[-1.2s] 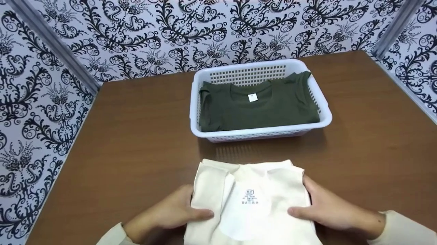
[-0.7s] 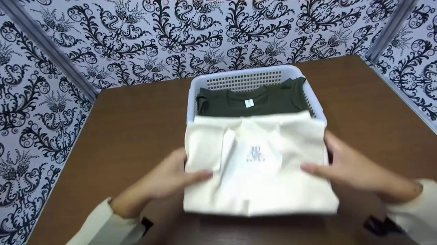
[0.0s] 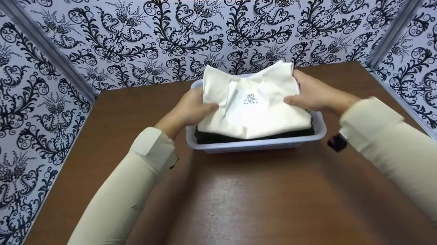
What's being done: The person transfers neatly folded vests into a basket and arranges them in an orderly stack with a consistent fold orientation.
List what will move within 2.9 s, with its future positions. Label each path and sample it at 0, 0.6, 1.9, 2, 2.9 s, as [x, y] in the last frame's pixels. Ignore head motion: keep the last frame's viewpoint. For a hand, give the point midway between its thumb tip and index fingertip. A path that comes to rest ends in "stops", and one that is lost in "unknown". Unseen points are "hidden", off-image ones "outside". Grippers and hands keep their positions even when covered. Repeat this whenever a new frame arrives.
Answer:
folded cream vest: [251, 107] [253, 115] [251, 118] [251, 118] [250, 114]
left hand: [217, 103] [221, 100] [229, 132] stops
right hand: [287, 89] [281, 88] [279, 130] [279, 129] [281, 125]

